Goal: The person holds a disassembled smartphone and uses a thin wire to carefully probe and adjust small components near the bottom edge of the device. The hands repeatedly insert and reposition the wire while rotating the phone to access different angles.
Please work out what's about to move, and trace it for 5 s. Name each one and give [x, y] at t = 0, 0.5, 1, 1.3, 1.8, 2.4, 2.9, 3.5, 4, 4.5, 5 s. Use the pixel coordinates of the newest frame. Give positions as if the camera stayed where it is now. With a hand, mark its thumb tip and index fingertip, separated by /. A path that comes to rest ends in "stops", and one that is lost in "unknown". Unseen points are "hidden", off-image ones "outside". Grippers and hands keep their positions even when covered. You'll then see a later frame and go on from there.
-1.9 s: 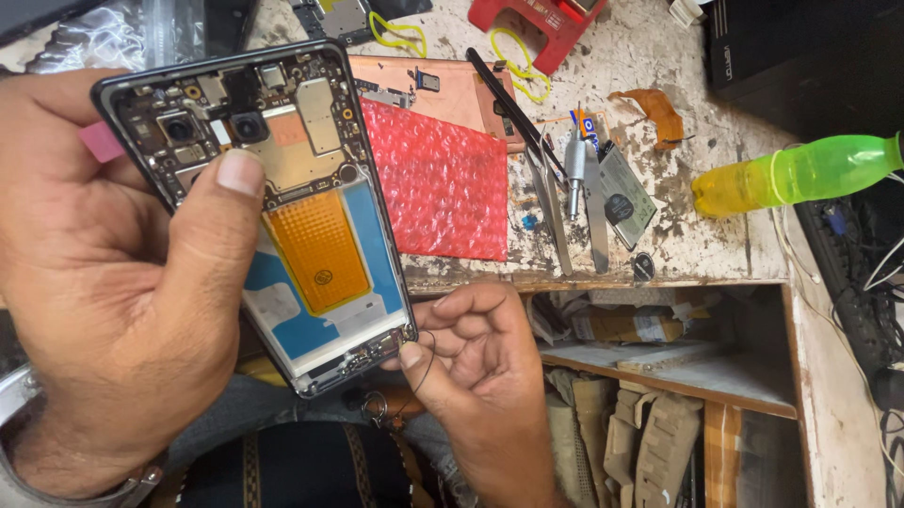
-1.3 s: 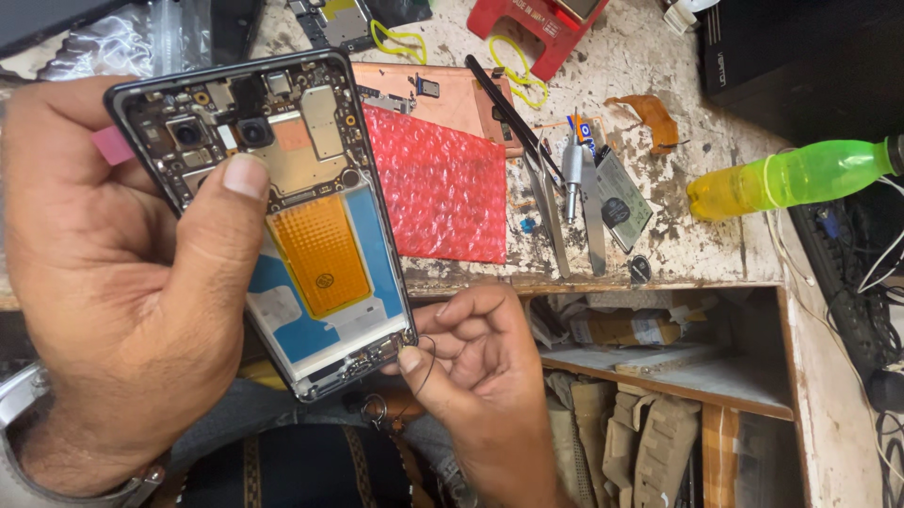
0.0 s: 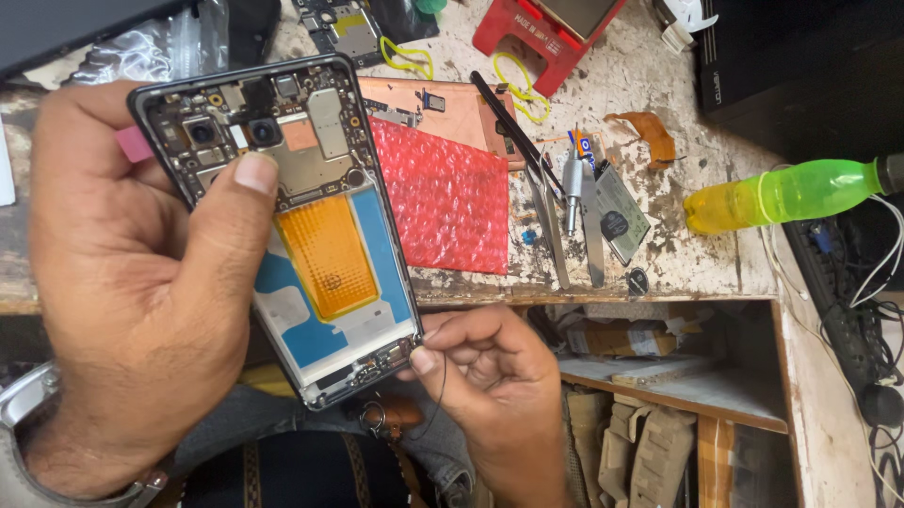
disassembled smartphone: [294, 229] [302, 212] [318, 435] [405, 474] [386, 491] [373, 501] [369, 507] outside outside outside outside
thin black wire: [444, 378] [459, 375] [533, 350] [449, 311] [432, 325] [428, 337] [412, 343] [404, 340] [401, 337] [383, 333] [336, 399]
left hand: [251, 166]/[195, 101] [257, 145]/[206, 85] [228, 425]/[239, 348] [364, 492]/[376, 435] outside/[383, 460] [342, 420]/[352, 394] [344, 425]/[353, 402] [348, 449]/[363, 405] [351, 461]/[362, 414] [337, 436]/[355, 368] [338, 435]/[342, 399]
right hand: [421, 354]/[436, 336] [432, 341]/[454, 311] [502, 320]/[509, 274] [463, 321]/[444, 293] [416, 420]/[426, 326] [397, 439]/[413, 336] [384, 410]/[404, 328] [386, 416]/[388, 381] [381, 419]/[382, 390] [377, 414]/[376, 359] [377, 431]/[374, 344]

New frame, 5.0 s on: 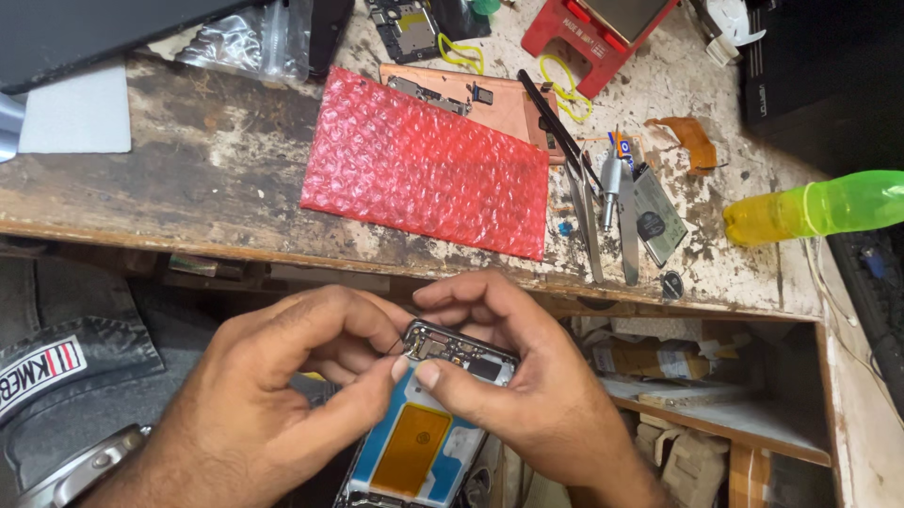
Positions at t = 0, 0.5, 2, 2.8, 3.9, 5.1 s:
thin black wire: [388, 343] [321, 325] [340, 316] [324, 318] [344, 299] [348, 302]
left hand: [389, 375]/[393, 345] [377, 384]/[381, 352] [387, 394]/[390, 372] [389, 389]/[393, 357] [396, 370]/[398, 345] [411, 383]/[413, 356]
right hand: [423, 375]/[424, 301] [428, 377]/[431, 309] [425, 380]/[429, 311] [449, 343]/[427, 311] [455, 344]/[429, 318] [460, 334]/[441, 329]

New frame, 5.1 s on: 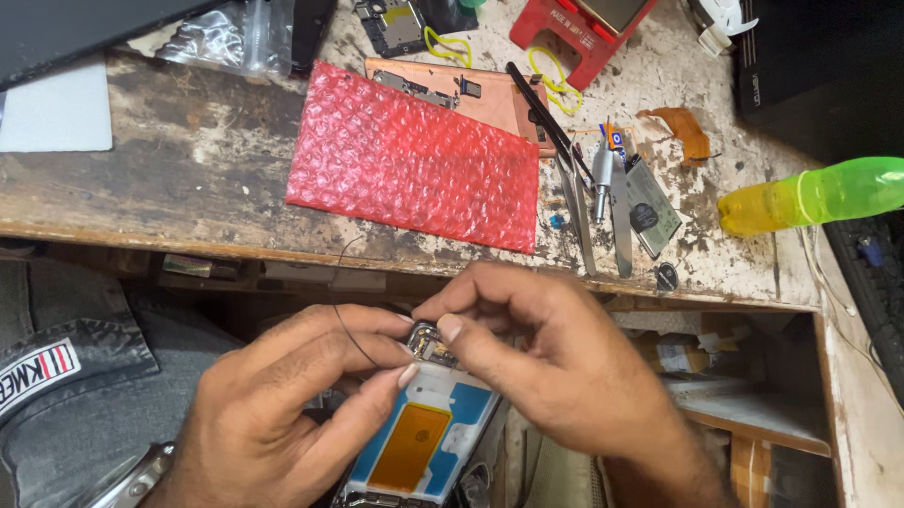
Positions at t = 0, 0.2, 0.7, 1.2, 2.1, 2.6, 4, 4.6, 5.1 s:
thin black wire: [333, 302] [337, 305] [336, 313] [334, 310] [324, 305] [329, 309] [315, 299] [334, 304] [336, 308]
left hand: [398, 382]/[400, 356] [400, 387]/[399, 354] [402, 387]/[404, 350] [395, 386]/[398, 352] [389, 376]/[393, 348] [397, 374]/[390, 355] [386, 367]/[379, 349] [398, 378]/[394, 348] [400, 379]/[395, 351]
right hand: [448, 332]/[430, 327] [443, 335]/[433, 329] [436, 335]/[431, 328] stops

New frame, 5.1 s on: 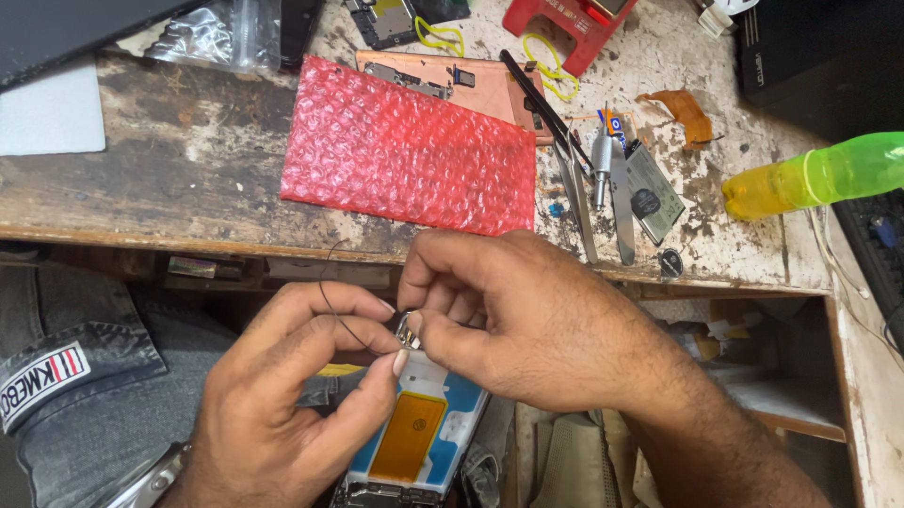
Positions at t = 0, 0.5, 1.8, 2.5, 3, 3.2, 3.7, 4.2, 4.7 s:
disassembled smartphone: [405, 440] [406, 441] [385, 455] [383, 457] [395, 451] [401, 448] [405, 445] [398, 447] [388, 453]
thin black wire: [328, 303] [328, 302] [326, 308] [327, 311] [324, 316] [340, 336] [336, 323] [338, 334] [334, 335]
left hand: [394, 373]/[388, 344] [390, 372]/[384, 344] [383, 378]/[374, 351] [380, 377]/[373, 352] [381, 386]/[376, 358] [385, 383]/[373, 356] [386, 389]/[386, 362] [385, 398]/[385, 369] [386, 401]/[380, 376]
right hand: [424, 328]/[416, 313] [411, 346]/[417, 313] [411, 355]/[398, 328] [413, 352]/[393, 328] [414, 349]/[406, 318] [418, 347]/[413, 315] [424, 347]/[414, 309] [412, 349]/[415, 312] [412, 355]/[411, 309]

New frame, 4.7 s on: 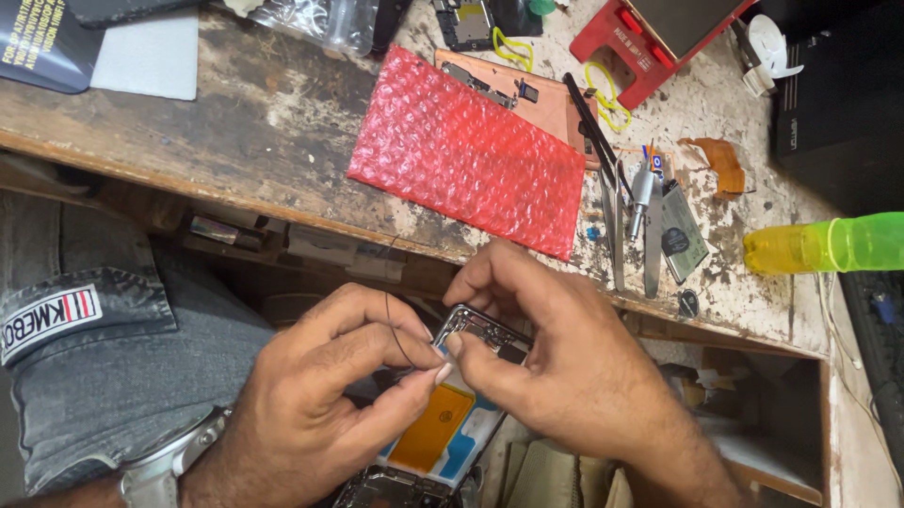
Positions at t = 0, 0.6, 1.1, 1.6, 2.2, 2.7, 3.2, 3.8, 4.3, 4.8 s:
disassembled smartphone: [427, 435] [432, 435] [423, 407] [352, 444] [334, 448] [325, 437] [314, 409] [290, 479] [355, 430] [371, 420]
thin black wire: [388, 313] [408, 323] [416, 305] [434, 328] [443, 335] [452, 335] [456, 335] [418, 426] [427, 444] [423, 443]
left hand: [428, 385]/[429, 360] [429, 387]/[435, 358] [437, 347]/[441, 325] [436, 377]/[432, 375] [444, 394]/[436, 379] [450, 392]/[440, 373] [432, 390]/[429, 370] [400, 430]/[370, 398] [338, 368]/[382, 290] [393, 328]/[393, 315]
right hand: [460, 345]/[463, 301] [466, 344]/[475, 306] [478, 320]/[478, 280] [490, 371]/[486, 370] [483, 390]/[474, 386] [485, 384]/[483, 376] [474, 392]/[468, 380] [426, 474]/[433, 461] [427, 464]/[428, 470] [427, 473]/[425, 423]

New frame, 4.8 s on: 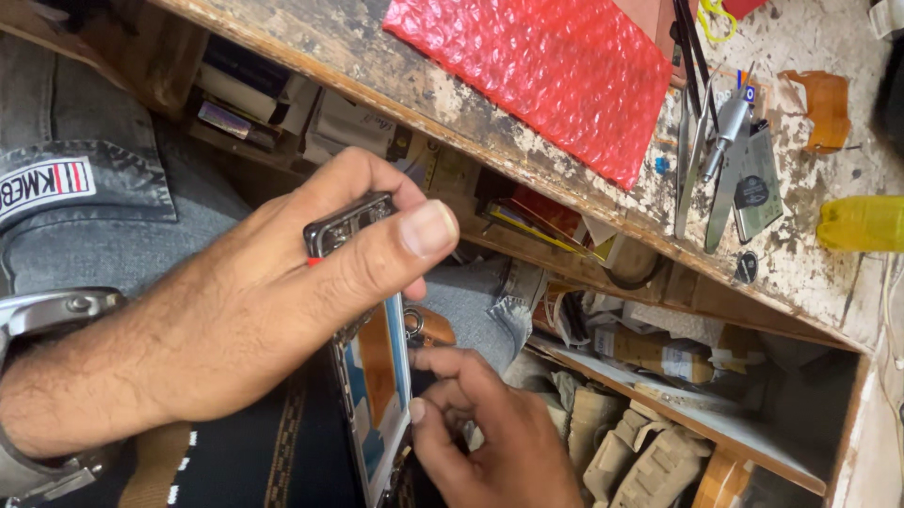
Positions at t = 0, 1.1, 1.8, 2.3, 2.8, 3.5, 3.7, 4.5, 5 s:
disassembled smartphone: [367, 346] [383, 348] [394, 351] [393, 354] [401, 344] [421, 313] [413, 314] [406, 325] [408, 325]
thin black wire: [420, 381] [417, 349] [437, 331] [456, 310] [471, 306] [506, 284] [494, 287] [495, 290] [461, 292]
left hand: [410, 231]/[406, 234] [447, 267]/[425, 256] [459, 272]/[437, 251] [442, 274]/[428, 239] [444, 276]/[454, 233] [438, 263]/[478, 191] [436, 261]/[481, 194] [446, 293]/[435, 273] [434, 299]/[425, 284]
right hand: [420, 412]/[424, 361] [411, 379]/[444, 358] [418, 342]/[459, 321] [433, 326]/[467, 300] [448, 310]/[485, 295] [486, 294]/[531, 276] [472, 296]/[518, 270] [459, 306]/[514, 282] [460, 312]/[512, 282]

